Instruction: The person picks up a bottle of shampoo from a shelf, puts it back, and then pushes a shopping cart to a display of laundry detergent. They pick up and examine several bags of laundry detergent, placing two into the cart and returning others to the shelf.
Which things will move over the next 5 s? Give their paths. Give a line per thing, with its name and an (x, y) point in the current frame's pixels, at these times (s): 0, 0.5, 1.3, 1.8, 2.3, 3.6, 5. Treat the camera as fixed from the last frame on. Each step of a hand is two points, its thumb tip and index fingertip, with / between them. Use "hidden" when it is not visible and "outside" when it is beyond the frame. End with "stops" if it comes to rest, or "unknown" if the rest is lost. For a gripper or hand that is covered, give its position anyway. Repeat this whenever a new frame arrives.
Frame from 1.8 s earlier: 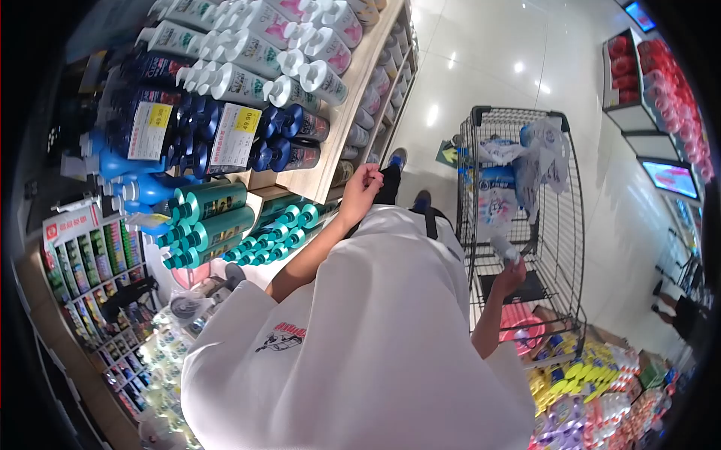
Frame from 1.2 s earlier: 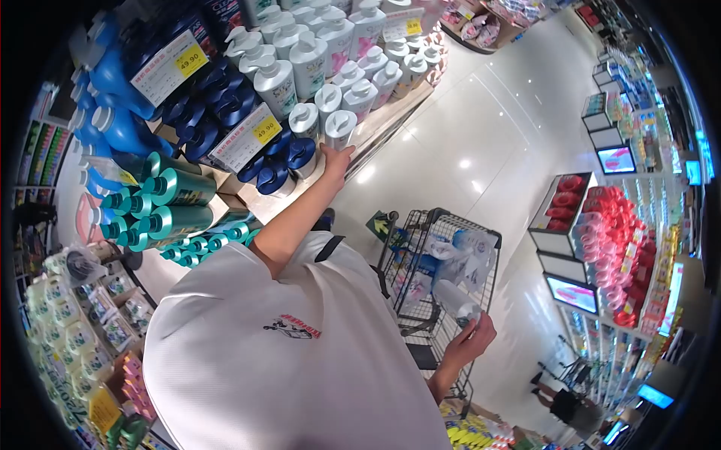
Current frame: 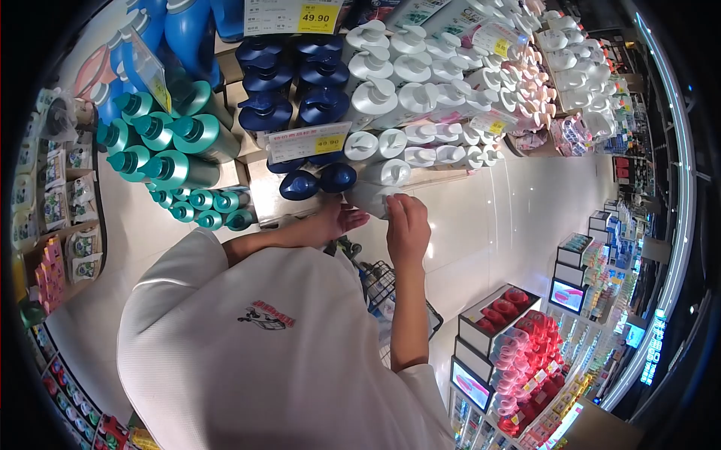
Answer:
white pump shampoo bottle: (371, 199) (361, 189) (364, 189) (355, 183) (356, 174) stops
black wire shopping cart: (389, 304) (389, 304) (389, 304) (389, 304) (389, 304) (389, 304) (385, 399)
left hand: (349, 191)/(359, 202) (353, 189)/(364, 188) (353, 188)/(361, 165) (339, 189)/(341, 181) (353, 191)/(360, 176) (440, 168)/(443, 155) (360, 340)/(370, 342)
right hand: (392, 213)/(390, 197) (367, 200)/(365, 182) (357, 199)/(387, 196) (347, 190)/(374, 192) (354, 190)/(375, 187) (381, 184)/(410, 174) (329, 350)/(326, 342)

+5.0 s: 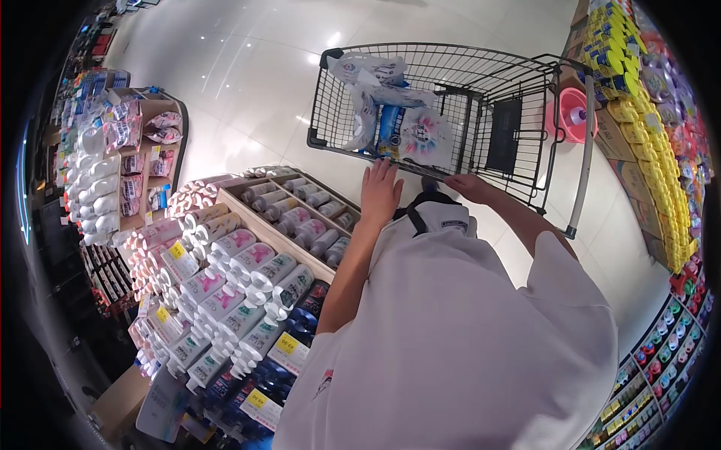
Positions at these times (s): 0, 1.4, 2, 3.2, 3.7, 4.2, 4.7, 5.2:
black wire shopping cart: (445, 118) (444, 139) (438, 128) (351, 69) (258, 62) (213, 67) (194, 63) (179, 57)
white and blue detergent bag: (417, 135) (406, 152) (451, 164) (252, 95) stops
left hand: (400, 181)/(395, 166) (410, 201)/(404, 189) (400, 190)/(387, 180) (405, 141)/(397, 134) (320, 124)/(302, 125) (250, 116)/(236, 119) (221, 106)/(214, 114) (199, 101)/(196, 106)
right hand: (446, 183)/(445, 179) (425, 160)/(421, 154) (477, 167)/(477, 159) (444, 118)/(446, 95) (325, 119)/(317, 104) (290, 59)/(284, 39) (263, 47)/(254, 33) (232, 38)/(228, 32)

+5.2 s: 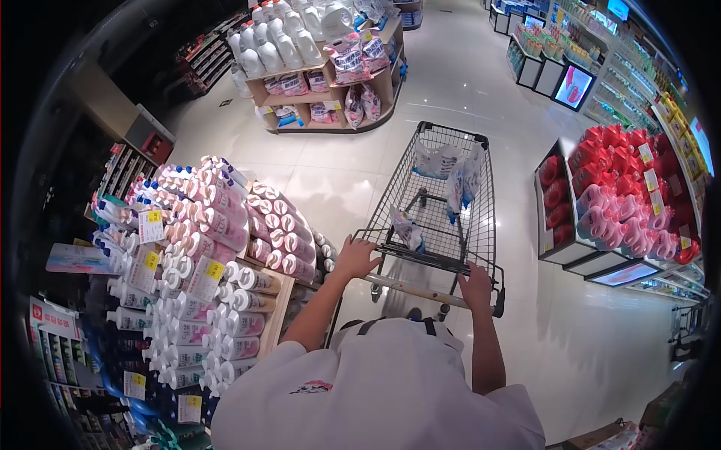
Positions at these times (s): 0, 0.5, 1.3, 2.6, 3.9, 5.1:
black wire shopping cart: (437, 205) (433, 170) (422, 118) (419, 82) (428, 71) (428, 64)
left hand: (380, 260)/(374, 247) (381, 211)/(376, 208) (377, 147)/(373, 147) (388, 112)/(381, 109) (401, 95)/(400, 94) (402, 83)/(397, 83)
right hand: (461, 276)/(470, 263) (465, 230)/(472, 219) (447, 168)/(455, 161) (450, 120)/(455, 116) (458, 103)/(459, 99) (453, 92)/(453, 89)

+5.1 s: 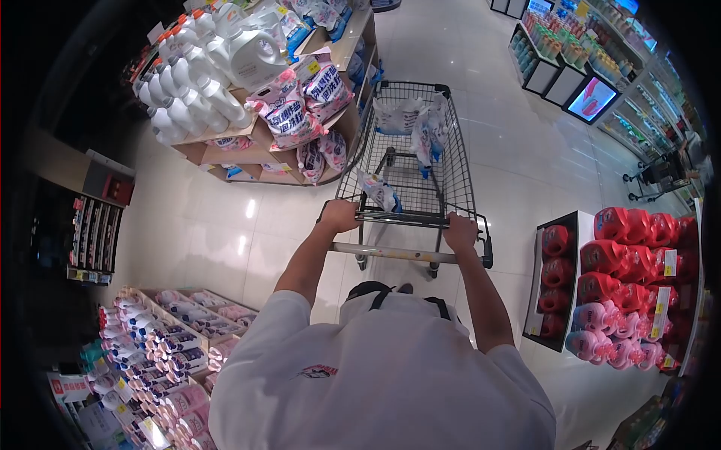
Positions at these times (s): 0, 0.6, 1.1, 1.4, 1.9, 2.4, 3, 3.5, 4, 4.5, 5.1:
black wire shopping cart: (410, 163) (411, 151) (412, 140) (411, 126) (410, 99) (408, 81) (408, 72) (408, 67) (408, 62) (409, 54) (416, 40)
white and blue detergent bag: (380, 192) (380, 192) (380, 192) (380, 192) (380, 192) (380, 192) (380, 192) (380, 192) (380, 192) (380, 192) (396, 80)
left hand: (360, 219)/(353, 213) (360, 208)/(351, 201) (360, 195)/(352, 188) (362, 179)/(354, 173) (368, 144)/(363, 139) (371, 122)/(369, 119) (371, 107)/(370, 106) (374, 101)/(372, 101) (373, 95)/(372, 95) (380, 89)/(376, 87) (388, 74)/(387, 72)
right hand: (447, 229)/(449, 219) (445, 218)/(446, 207) (444, 205)/(445, 194) (445, 189)/(446, 179) (447, 152)/(450, 144) (447, 130)/(451, 124) (448, 119)/(451, 114) (449, 115)/(453, 110) (447, 109)/(451, 105) (410, 77)/(411, 78) (404, 86)/(410, 86)

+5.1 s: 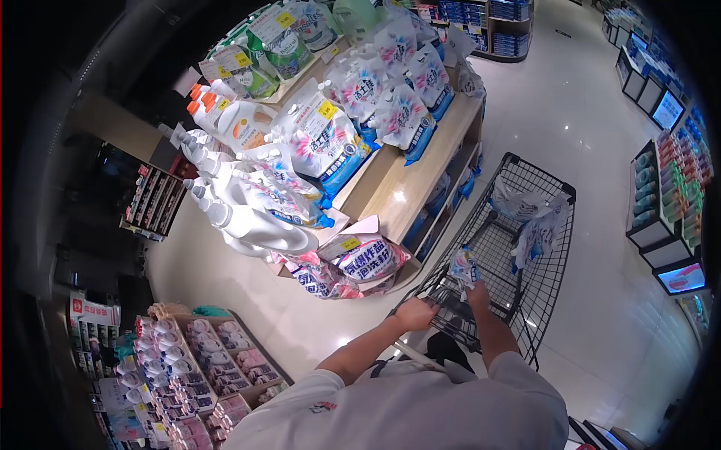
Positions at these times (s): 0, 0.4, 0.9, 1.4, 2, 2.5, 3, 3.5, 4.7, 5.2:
black wire shopping cart: (507, 256) (524, 246) (533, 257) (543, 277) stops
white and blue detergent bag: (464, 268) (480, 260) (525, 263) (501, 252) (489, 267) (486, 263) (477, 262) stops
left hand: (429, 321)/(432, 310) (447, 313)/(446, 303) (475, 314)/(484, 275) (475, 290)/(471, 269) (460, 278)/(473, 278) (460, 276)/(474, 280) (455, 280)/(468, 283) stops
right hand: (466, 287)/(476, 284) (485, 273)/(486, 277) (532, 260)/(526, 269) (494, 306)/(496, 301) (517, 308)/(520, 309) (525, 305)/(524, 303) (518, 305)/(523, 298) stops

